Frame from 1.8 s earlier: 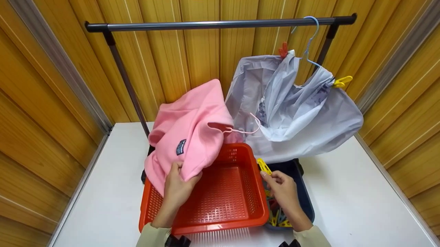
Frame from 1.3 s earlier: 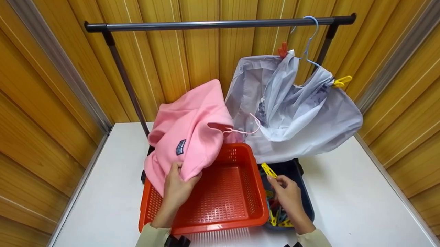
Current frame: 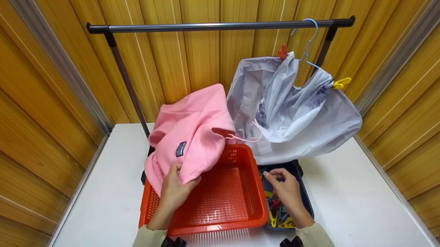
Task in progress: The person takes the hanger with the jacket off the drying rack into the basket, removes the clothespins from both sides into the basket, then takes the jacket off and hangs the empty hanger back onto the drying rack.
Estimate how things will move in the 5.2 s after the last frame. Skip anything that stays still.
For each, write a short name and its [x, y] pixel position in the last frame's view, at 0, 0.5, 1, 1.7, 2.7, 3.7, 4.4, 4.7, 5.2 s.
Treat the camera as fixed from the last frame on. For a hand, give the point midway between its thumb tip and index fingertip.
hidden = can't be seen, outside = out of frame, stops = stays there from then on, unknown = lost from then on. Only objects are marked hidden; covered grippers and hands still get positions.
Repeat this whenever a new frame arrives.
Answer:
pink wire hanger: [234, 137] [236, 142] [236, 145] [235, 149] [234, 149] stops
left hand: [195, 175] [194, 177] [192, 180] [189, 182] [194, 178] [213, 165] [208, 170] [202, 170] [191, 171]
right hand: [271, 175] [263, 160] [254, 150] [247, 152] [248, 153] stops

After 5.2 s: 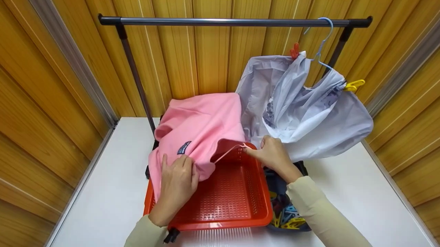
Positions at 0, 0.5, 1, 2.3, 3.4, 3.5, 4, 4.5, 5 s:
pink wire hanger: [237, 147] [225, 151] [220, 154] [252, 135] hidden hidden hidden hidden [207, 173]
left hand: [197, 168] [191, 171] [188, 172] [183, 174] [214, 167] [221, 169] [210, 166] [197, 167] [192, 168]
right hand: [257, 153] [257, 147] [255, 142] [257, 135] stops

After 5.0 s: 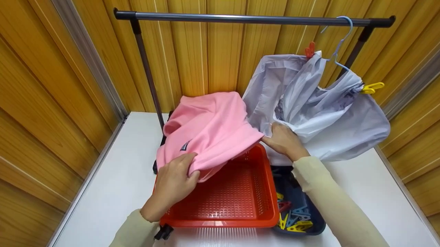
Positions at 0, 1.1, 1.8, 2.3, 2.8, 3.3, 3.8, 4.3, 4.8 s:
pink wire hanger: [214, 172] [223, 172] [222, 178] [258, 146] [242, 152] [245, 148] [239, 139] [226, 132] [219, 131]
left hand: [200, 166] [204, 162] [220, 173] [223, 173] [220, 168] [216, 172] [213, 169] [205, 166] [198, 168]
right hand: [267, 136] [273, 149] [274, 152] [273, 152] [273, 154] [273, 151] [265, 141] [253, 137] [249, 128]

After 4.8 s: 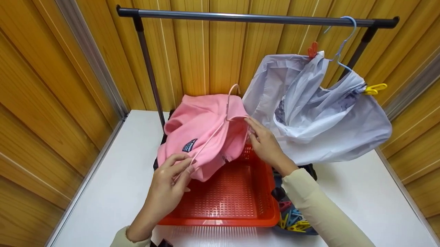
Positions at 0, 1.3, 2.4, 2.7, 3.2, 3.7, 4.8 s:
pink jacket: [204, 136] [205, 141] [208, 149] [207, 149] [206, 149] [205, 149] [204, 146]
pink wire hanger: [220, 130] [212, 138] [208, 116] [203, 100] [196, 79] [191, 66] [187, 70]
left hand: [199, 167] [176, 174] [175, 154] [174, 143] [170, 122] [169, 106] [171, 107]
right hand: [250, 127] [258, 129] [264, 137] [262, 144] [257, 148] [252, 157] [244, 141]

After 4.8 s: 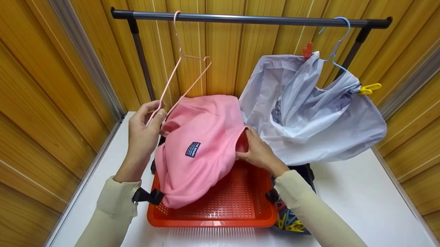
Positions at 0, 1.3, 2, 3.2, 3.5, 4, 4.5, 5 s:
pink jacket: [201, 148] [201, 136] [203, 136] [204, 135] [199, 136] stops
left hand: [167, 109] [209, 163] [190, 143] [194, 144] [217, 173] [216, 163] [203, 159] [182, 136]
right hand: [241, 141] [241, 127] [247, 133] [248, 130] [249, 127] [249, 129] [247, 128] [252, 131]

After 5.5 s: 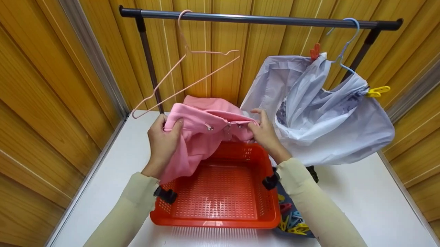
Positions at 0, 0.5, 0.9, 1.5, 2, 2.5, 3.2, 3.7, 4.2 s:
pink jacket: [203, 132] [202, 129] [201, 129] [203, 127] [201, 129] [199, 127] [209, 120] [209, 110] [207, 105]
left hand: [182, 124] [206, 125] [229, 131] [226, 127] [229, 120] [227, 118] [224, 99] [212, 85] [207, 84]
right hand: [252, 122] [234, 123] [233, 118] [233, 120] [222, 131] [238, 130] [187, 168] [204, 142] [237, 123]

